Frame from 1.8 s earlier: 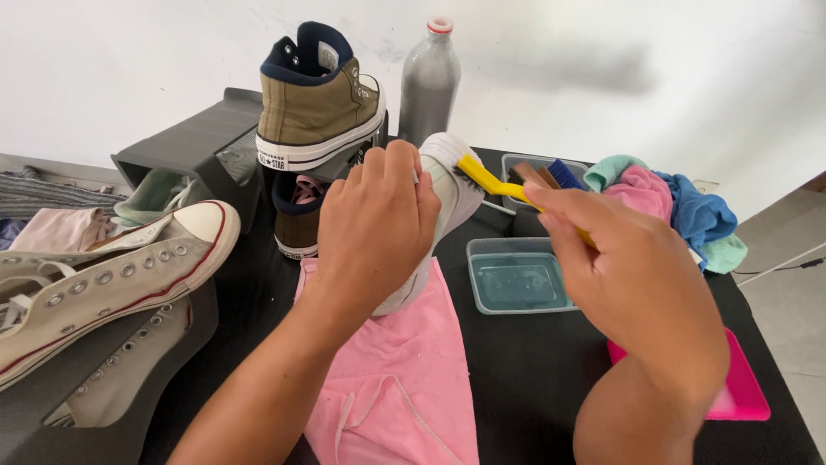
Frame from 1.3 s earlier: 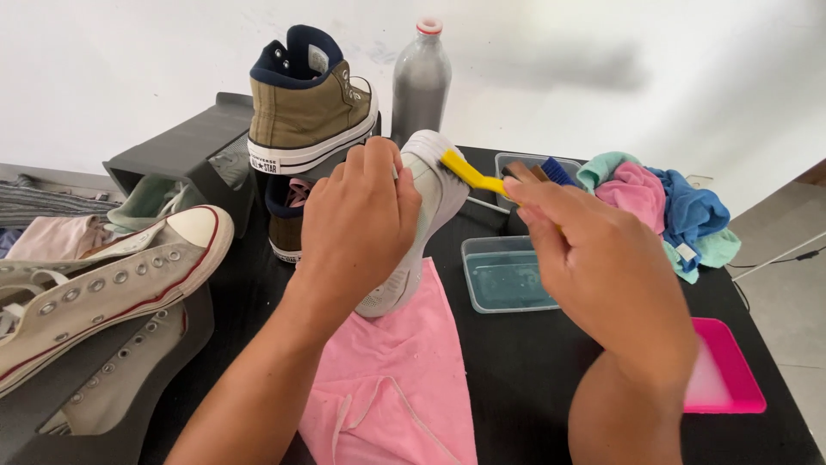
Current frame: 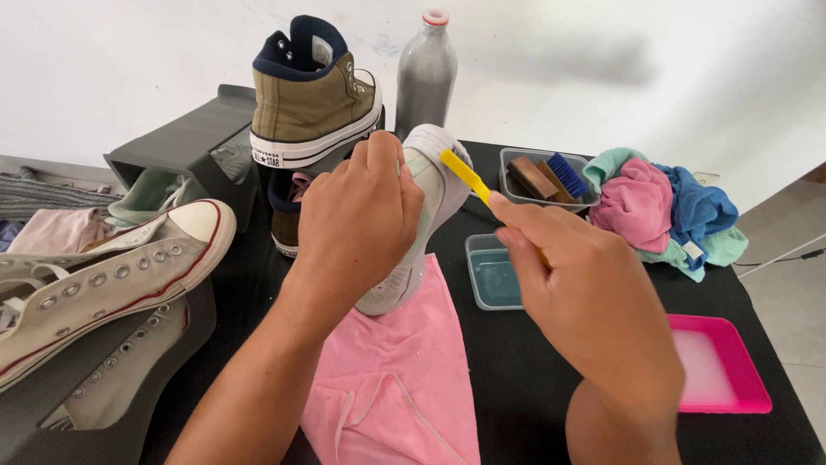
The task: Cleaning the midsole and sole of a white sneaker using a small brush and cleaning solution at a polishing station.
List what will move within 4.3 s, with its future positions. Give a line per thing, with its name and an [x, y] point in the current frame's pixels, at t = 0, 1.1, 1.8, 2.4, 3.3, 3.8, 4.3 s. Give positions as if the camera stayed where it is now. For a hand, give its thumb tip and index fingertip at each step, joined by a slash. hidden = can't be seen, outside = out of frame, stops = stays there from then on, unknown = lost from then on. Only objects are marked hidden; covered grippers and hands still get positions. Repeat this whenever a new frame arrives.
white and pale green mesh sneaker: [416, 220] [380, 214] [394, 219] [407, 224] [407, 236] [386, 221] [385, 220]
small yellow brush with black bristles: [493, 201] [456, 188] [460, 179] [504, 228] [532, 224] [487, 197] [477, 231]
left hand: [400, 174]/[392, 174] [345, 156]/[336, 161] [372, 169]/[361, 168] [384, 170]/[378, 170] [387, 179]/[386, 183] [356, 159]/[350, 163] [351, 157]/[349, 161]
right hand: [506, 238]/[493, 200] [470, 211]/[454, 189] [473, 202]/[461, 183] [519, 248]/[502, 231] [550, 249]/[525, 229] [509, 220]/[485, 195] [486, 238]/[475, 235]

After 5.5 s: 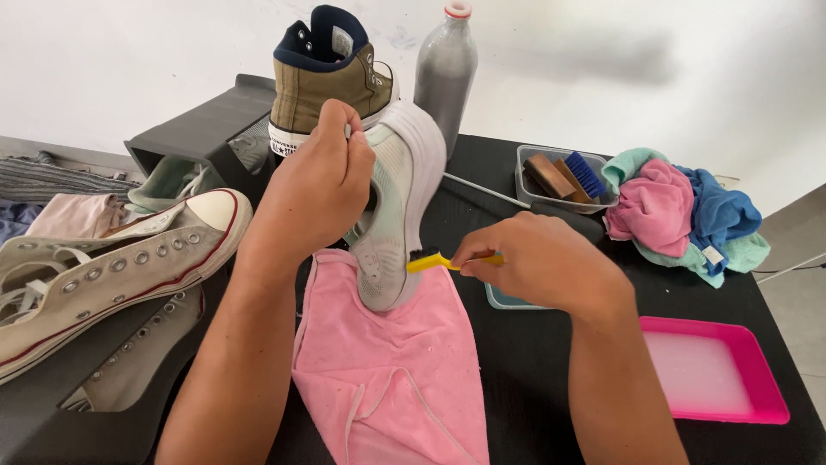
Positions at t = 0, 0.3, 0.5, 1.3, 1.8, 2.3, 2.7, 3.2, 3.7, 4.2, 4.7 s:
white and pale green mesh sneaker: [394, 207] [392, 204] [392, 205] [392, 208] [388, 209] [376, 208] [377, 210] [380, 210] [396, 216] stops
small yellow brush with black bristles: [457, 262] [459, 259] [445, 282] [454, 274] [478, 209] [472, 211] [478, 207] [494, 205] [535, 201] [541, 202] [568, 233]
left hand: [356, 136]/[354, 145] [354, 140]/[354, 140] [357, 139]/[356, 141] [351, 141]/[353, 146] [348, 140]/[348, 145] [325, 138]/[332, 147] [332, 143]/[342, 154] [335, 144]/[348, 146] [361, 144]/[331, 151] [364, 144]/[334, 175] [359, 148]/[344, 185]
right hand: [469, 265]/[458, 267] [470, 258]/[455, 261] [453, 280]/[441, 282] [464, 271]/[457, 266] [493, 215]/[485, 211] [474, 213]/[480, 213] [487, 209]/[490, 210] [505, 214]/[498, 205] [544, 213]/[545, 192] [550, 213]/[543, 195] [578, 244]/[570, 229]

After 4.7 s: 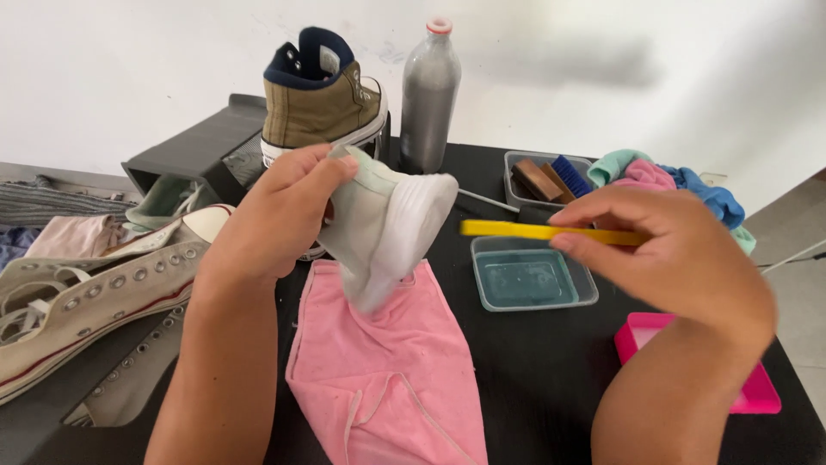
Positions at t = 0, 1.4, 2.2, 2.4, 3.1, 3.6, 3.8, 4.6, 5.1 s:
white and pale green mesh sneaker: [383, 226] [408, 246] [394, 243] [401, 245] [392, 279] [382, 265] [377, 267] stops
small yellow brush with black bristles: [550, 234] [542, 246] [536, 244] [535, 245] [545, 246] [533, 240] [499, 270] [450, 283] [459, 278]
left hand: [347, 160]/[333, 195] [395, 193]/[406, 206] [385, 188]/[389, 207] [387, 194]/[396, 208] [383, 243]/[391, 252] [365, 223]/[382, 230] [351, 224]/[370, 230] [346, 216]/[367, 220] [345, 217]/[365, 221]
right hand: [559, 244]/[552, 230] [554, 252]/[553, 249] [550, 248]/[552, 251] [549, 252]/[546, 248] [559, 251]/[559, 250] [547, 249]/[542, 246] [515, 272]/[502, 264] [457, 289]/[449, 278] [469, 277]/[462, 281]

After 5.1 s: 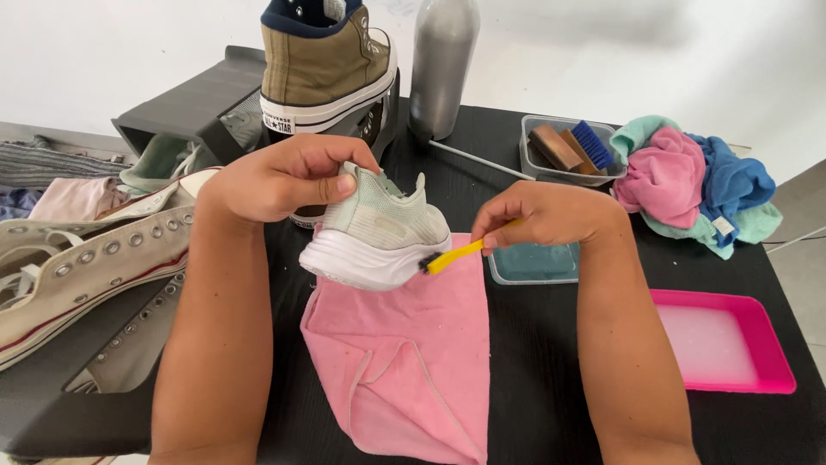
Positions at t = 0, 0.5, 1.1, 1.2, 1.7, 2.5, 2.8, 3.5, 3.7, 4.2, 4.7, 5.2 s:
white and pale green mesh sneaker: [378, 232] [377, 220] [358, 226] [356, 231] [307, 269] [317, 249] [348, 228] [380, 202] [388, 200] [421, 213] [442, 220] [443, 213]
small yellow brush with black bristles: [470, 248] [476, 239] [511, 224] [507, 232] [517, 238] [513, 242] [488, 242] [468, 222] [477, 218] [499, 240] [516, 256] [530, 271]
left hand: [349, 181]/[370, 185] [350, 165]/[370, 165] [298, 166]/[334, 152] [302, 171]/[337, 164] [212, 205]/[211, 212] [225, 176]/[243, 184] [286, 163]/[321, 148] [356, 140]/[383, 136] [381, 150]/[397, 142] [417, 181]/[438, 175] [438, 191]/[455, 183] [436, 183]/[452, 171]
right hand: [481, 247]/[472, 251] [483, 241]/[477, 245] [524, 223]/[507, 224] [519, 232]/[500, 236] [530, 239]/[510, 238] [527, 242]/[506, 243] [502, 242]/[481, 241] [491, 218]/[464, 215] [503, 215]/[472, 208] [530, 250]/[495, 224] [538, 269]/[510, 243] [554, 285]/[523, 263]

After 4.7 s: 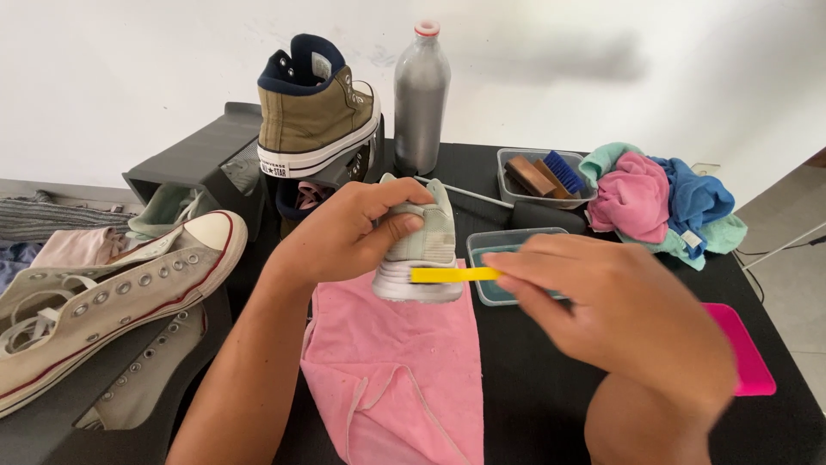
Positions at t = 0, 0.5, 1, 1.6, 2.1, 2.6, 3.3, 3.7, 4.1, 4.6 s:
white and pale green mesh sneaker: [423, 245] [425, 239] [413, 246] [371, 249] [371, 245] [373, 230] [399, 311] [412, 317] [407, 290] [390, 286]
small yellow brush with black bristles: [488, 273] [502, 285] [500, 286] [484, 279] [493, 262] [479, 291] [510, 300] [491, 352] [485, 341] [497, 321]
spread pink cloth: [395, 363] [395, 363] [395, 363] [395, 363] [395, 363] [395, 363] [395, 363] [395, 363] [405, 336] [403, 334]
left hand: [418, 220]/[433, 212] [416, 214]/[430, 202] [387, 206]/[404, 192] [320, 195]/[344, 178] [348, 201]/[370, 186] [331, 185]/[347, 166] [342, 315]/[343, 300] [372, 330]/[371, 314] [409, 349]/[388, 329] [395, 325]/[365, 345]
right hand: [507, 282]/[483, 262] [522, 296]/[495, 279] [532, 299]/[499, 280] [502, 283]/[476, 277] [504, 271]/[497, 260] [492, 301]/[488, 279] [525, 306]/[523, 292] [504, 350]/[490, 343] [494, 342]/[477, 340] [509, 326]/[494, 322]

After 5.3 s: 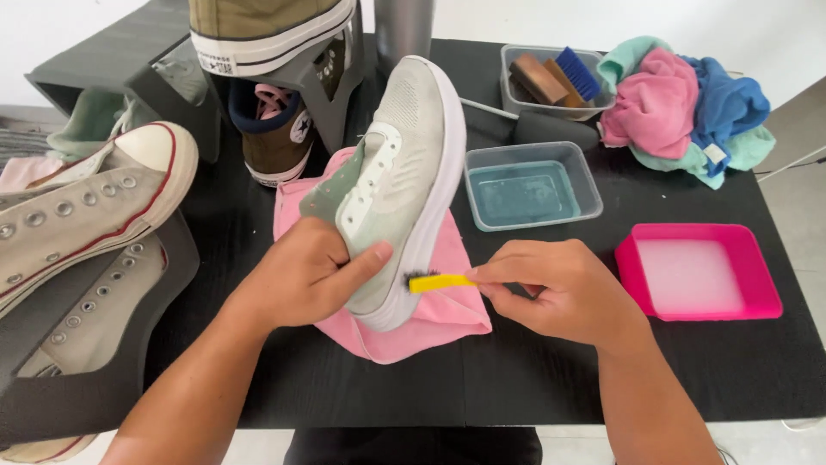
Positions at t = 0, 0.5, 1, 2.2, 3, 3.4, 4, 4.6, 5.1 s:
white and pale green mesh sneaker: [403, 191] [372, 209] [384, 229] [385, 256] [383, 258] [381, 265] [381, 279] [374, 294] [367, 312]
small yellow brush with black bristles: [469, 280] [457, 290] [456, 293] [451, 301] [479, 267] [486, 246] [466, 276] [491, 256] [502, 258]
spread pink cloth: [394, 262] [394, 262] [379, 254] [364, 245] stops
left hand: [379, 244]/[315, 289] [373, 249]/[299, 285] [385, 266]/[315, 300] [370, 258]/[305, 302] [356, 252]/[302, 303] [354, 253]/[303, 306] [357, 263]/[303, 312] [357, 272]/[299, 317] [347, 283]/[285, 320]
right hand: [486, 281]/[469, 281] [472, 294]/[466, 298] [470, 295]/[471, 303] [469, 300]/[460, 306] [486, 273]/[481, 253] [492, 258]/[498, 241] [483, 290]/[481, 274] [504, 265]/[503, 249] [515, 265]/[513, 251]

